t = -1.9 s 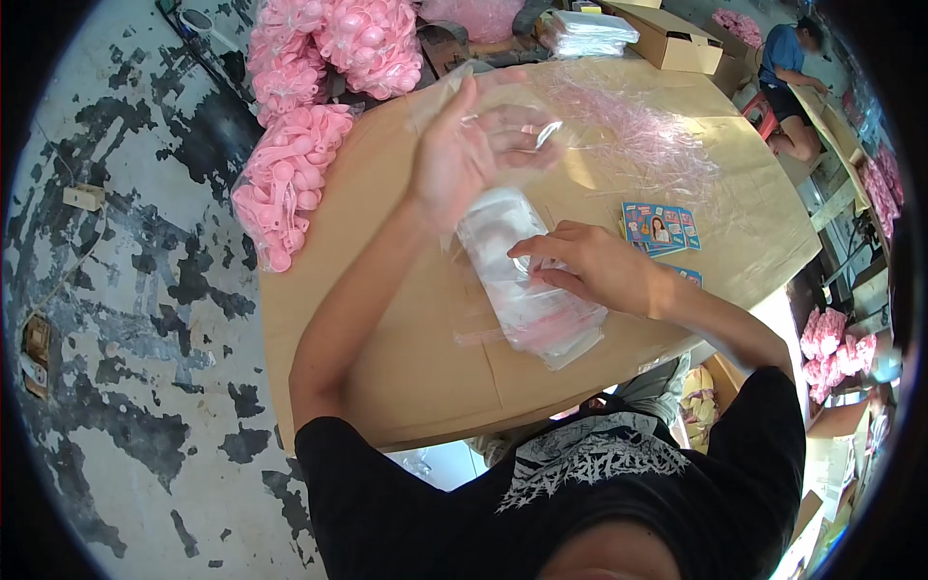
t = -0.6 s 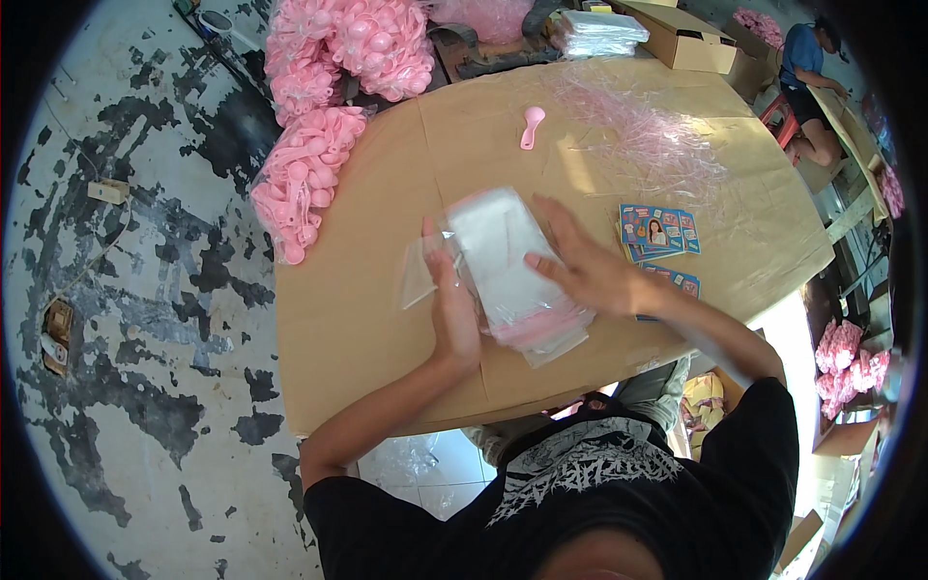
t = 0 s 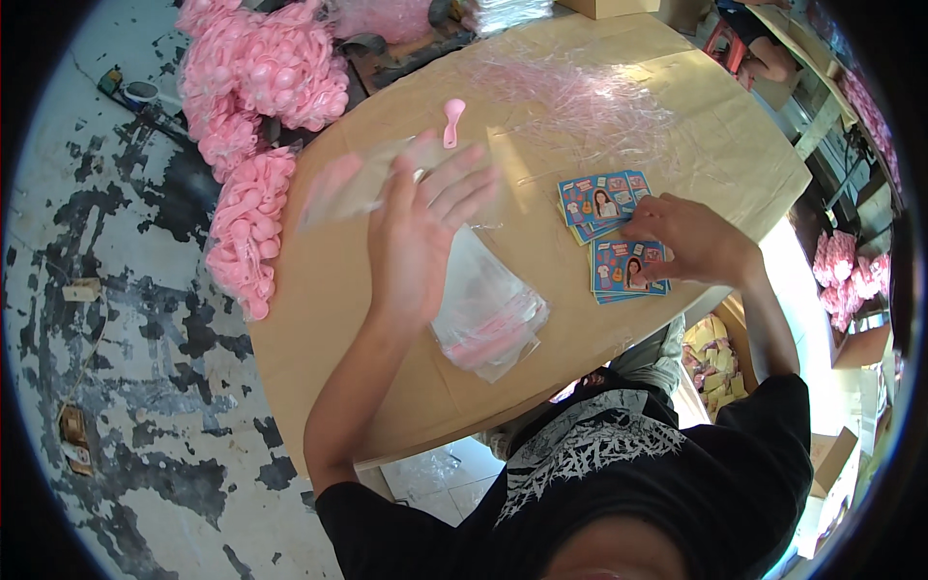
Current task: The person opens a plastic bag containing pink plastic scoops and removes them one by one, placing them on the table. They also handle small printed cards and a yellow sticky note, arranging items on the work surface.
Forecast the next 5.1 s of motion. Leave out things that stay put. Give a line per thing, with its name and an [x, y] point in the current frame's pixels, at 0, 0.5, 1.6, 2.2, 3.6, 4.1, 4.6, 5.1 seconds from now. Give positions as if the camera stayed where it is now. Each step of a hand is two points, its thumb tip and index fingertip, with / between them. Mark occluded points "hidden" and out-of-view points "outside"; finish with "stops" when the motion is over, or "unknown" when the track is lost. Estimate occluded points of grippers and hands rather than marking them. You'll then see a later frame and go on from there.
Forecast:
clear plastic bag: [380, 177] [426, 141] [375, 125] [396, 121] [320, 117] [331, 118] [332, 119] [349, 120]
blue printed card with yellow back: [626, 267] [610, 199] [428, 106] [403, 109] [273, 129] [283, 126] [284, 126] [311, 126]
pink plastic scoop: [452, 120] [452, 120] hidden hidden [509, 158] [513, 157] [489, 91] [437, 80]
left hand: [399, 159]/[427, 133] [450, 120]/[468, 111] [384, 109]/[401, 99] [430, 114]/[418, 90] [320, 108]/[307, 82] [328, 107]/[313, 82] [325, 107]/[313, 80] [343, 108]/[334, 86]
right hand: [641, 272]/[631, 235] [619, 209]/[618, 200] [459, 119]/[459, 123] [434, 123]/[437, 136] [509, 122]/[497, 120] [524, 123]/[502, 123] [517, 85]/[513, 83] [467, 58]/[460, 75]

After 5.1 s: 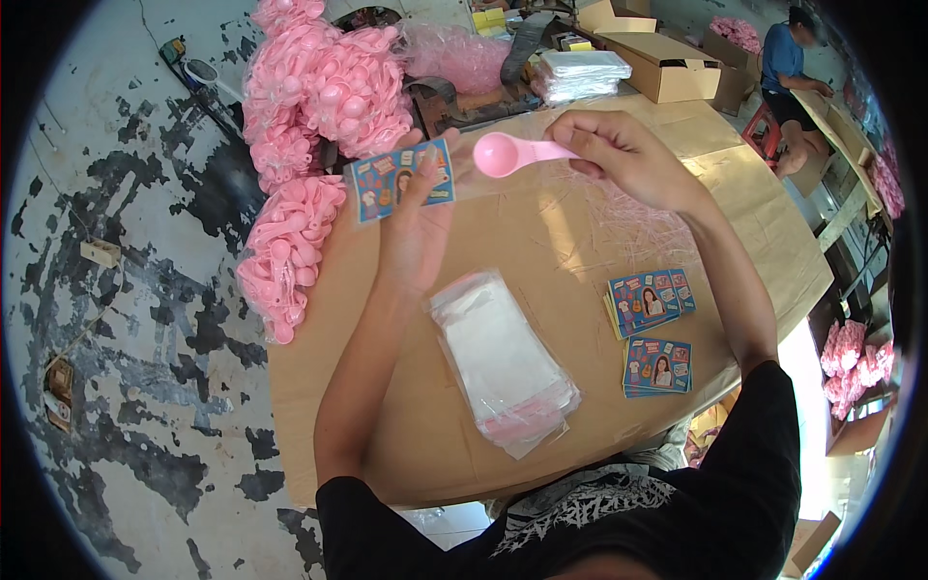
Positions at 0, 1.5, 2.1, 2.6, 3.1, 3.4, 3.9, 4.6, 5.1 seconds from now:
clear plastic bag: [428, 174] [535, 256] [516, 302] [490, 248] [494, 236] [505, 234] [515, 248] [536, 257] [681, 285]
blue printed card with yellow back: [402, 180] [534, 298] [503, 340] [487, 286] [496, 263] [510, 257] [516, 263] [537, 270] [677, 301]
pink plastic scoop: [519, 152] [541, 249] [532, 291] [499, 239] [504, 220] [504, 202] [512, 211] [537, 215] [698, 241]
left hand: [427, 162]/[418, 134] [507, 198]/[521, 180] [520, 243]/[528, 214] [473, 169]/[498, 170] [463, 160]/[478, 144] [480, 177]/[499, 165] [486, 182]/[502, 163] [493, 228]/[495, 235] [403, 213]/[405, 171]
right hand: [560, 143]/[546, 155] [547, 180]/[545, 157] [537, 225]/[554, 205] [669, 165]/[669, 171] [537, 197]/[527, 192] [518, 200]/[502, 181] [525, 196]/[509, 188] [574, 194]/[556, 202] [717, 250]/[712, 212]

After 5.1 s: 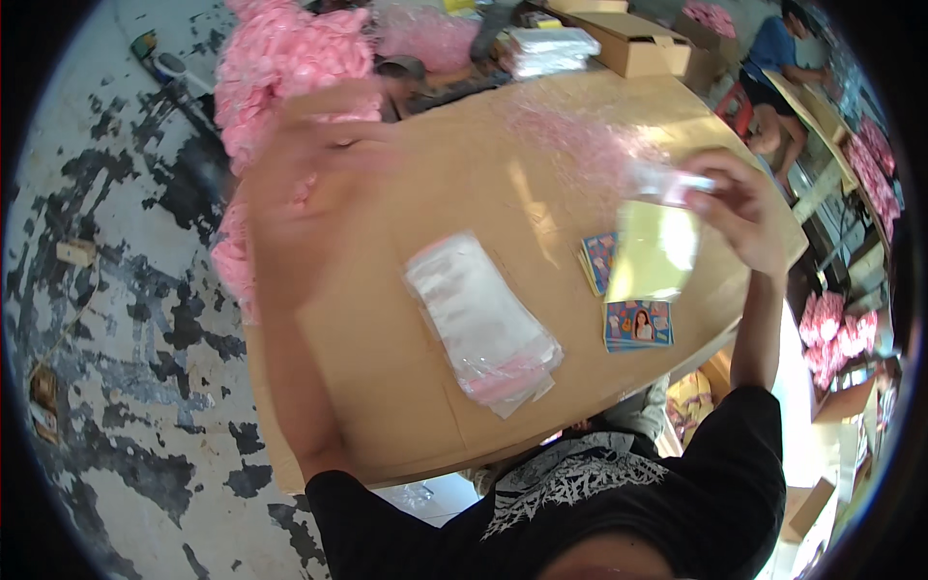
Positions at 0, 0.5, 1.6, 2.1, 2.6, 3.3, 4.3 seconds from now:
right hand: [690, 201]/[681, 164] [718, 424]/[722, 422] [731, 306]/[766, 250] [691, 199]/[693, 162] [549, 245]/[542, 240] [526, 275]/[494, 268] [550, 214]/[552, 208]

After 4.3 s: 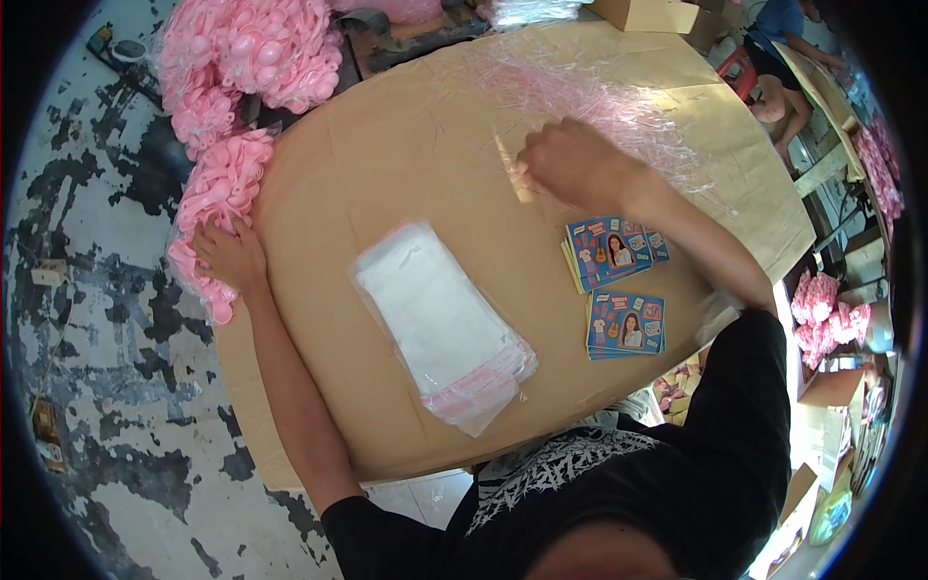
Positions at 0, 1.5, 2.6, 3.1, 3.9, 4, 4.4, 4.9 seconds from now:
pile of thin pink plastic strips: [594, 109] [594, 109] [554, 119] [567, 114] stops
right hand: [531, 195]/[535, 186] [435, 100]/[460, 81] [490, 57]/[511, 51] [525, 55]/[507, 41] [545, 51]/[534, 43] [544, 51]/[538, 45] [522, 37]/[519, 33] [530, 32]/[531, 29]

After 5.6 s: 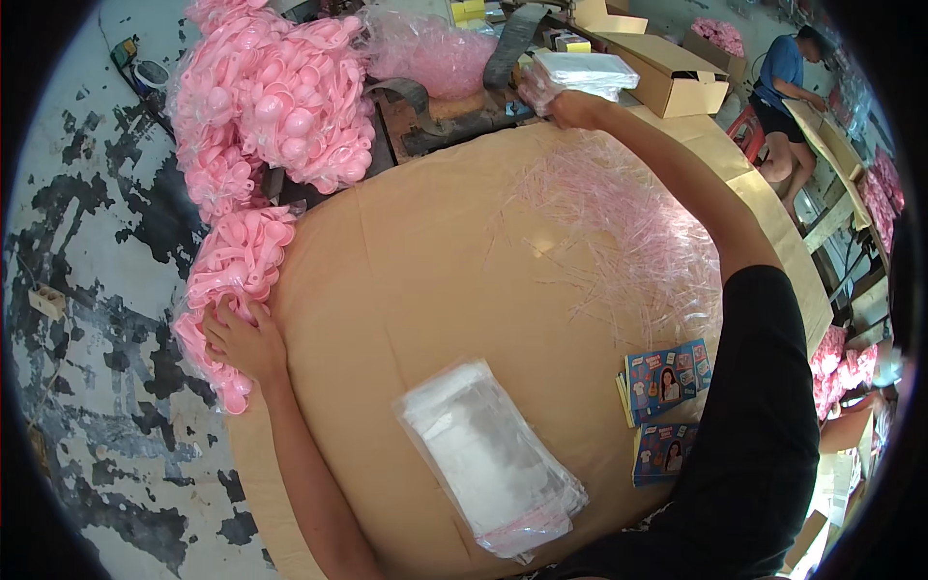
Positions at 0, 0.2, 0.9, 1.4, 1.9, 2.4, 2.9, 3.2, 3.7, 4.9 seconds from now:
right hand: [561, 121]/[561, 113] [566, 116]/[567, 116] [572, 116]/[570, 113] [620, 120]/[601, 116] [614, 114]/[589, 95] [624, 116]/[601, 109] [633, 121]/[607, 102] [629, 120]/[611, 112] [657, 107]/[645, 102] [635, 118]/[619, 114]

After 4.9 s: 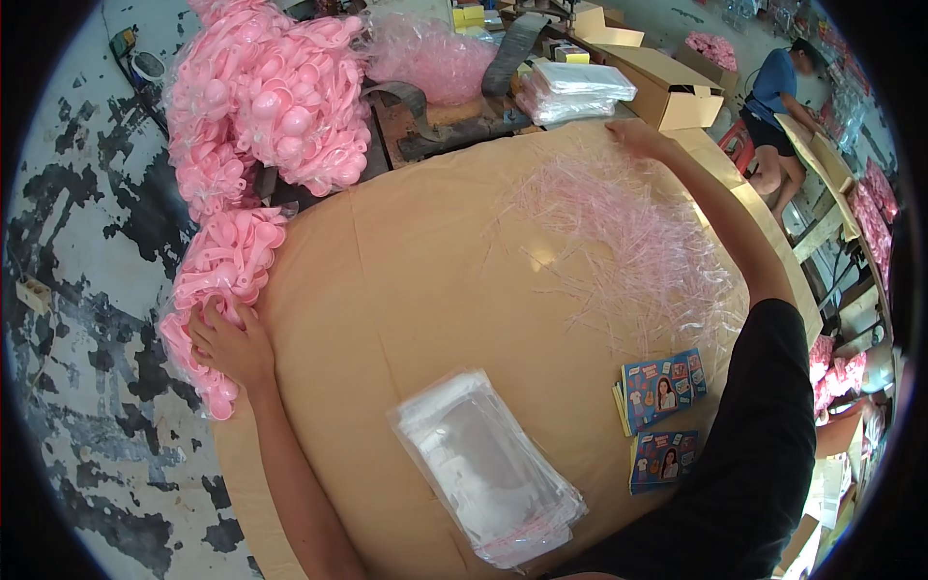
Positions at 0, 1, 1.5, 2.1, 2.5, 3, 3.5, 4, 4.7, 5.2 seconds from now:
pile of thin pink plastic strips: [621, 235] [621, 235] [622, 237] [620, 255] [624, 269] [645, 260] [656, 268] [642, 245] stops
right hand: [627, 133]/[611, 128] [586, 132]/[564, 135] [556, 144]/[530, 150] [546, 189]/[508, 207] [548, 222]/[504, 229] [640, 193]/[595, 201] [602, 242]/[579, 213] [566, 350]/[540, 277] [614, 374]/[572, 304] [641, 359]/[601, 288]

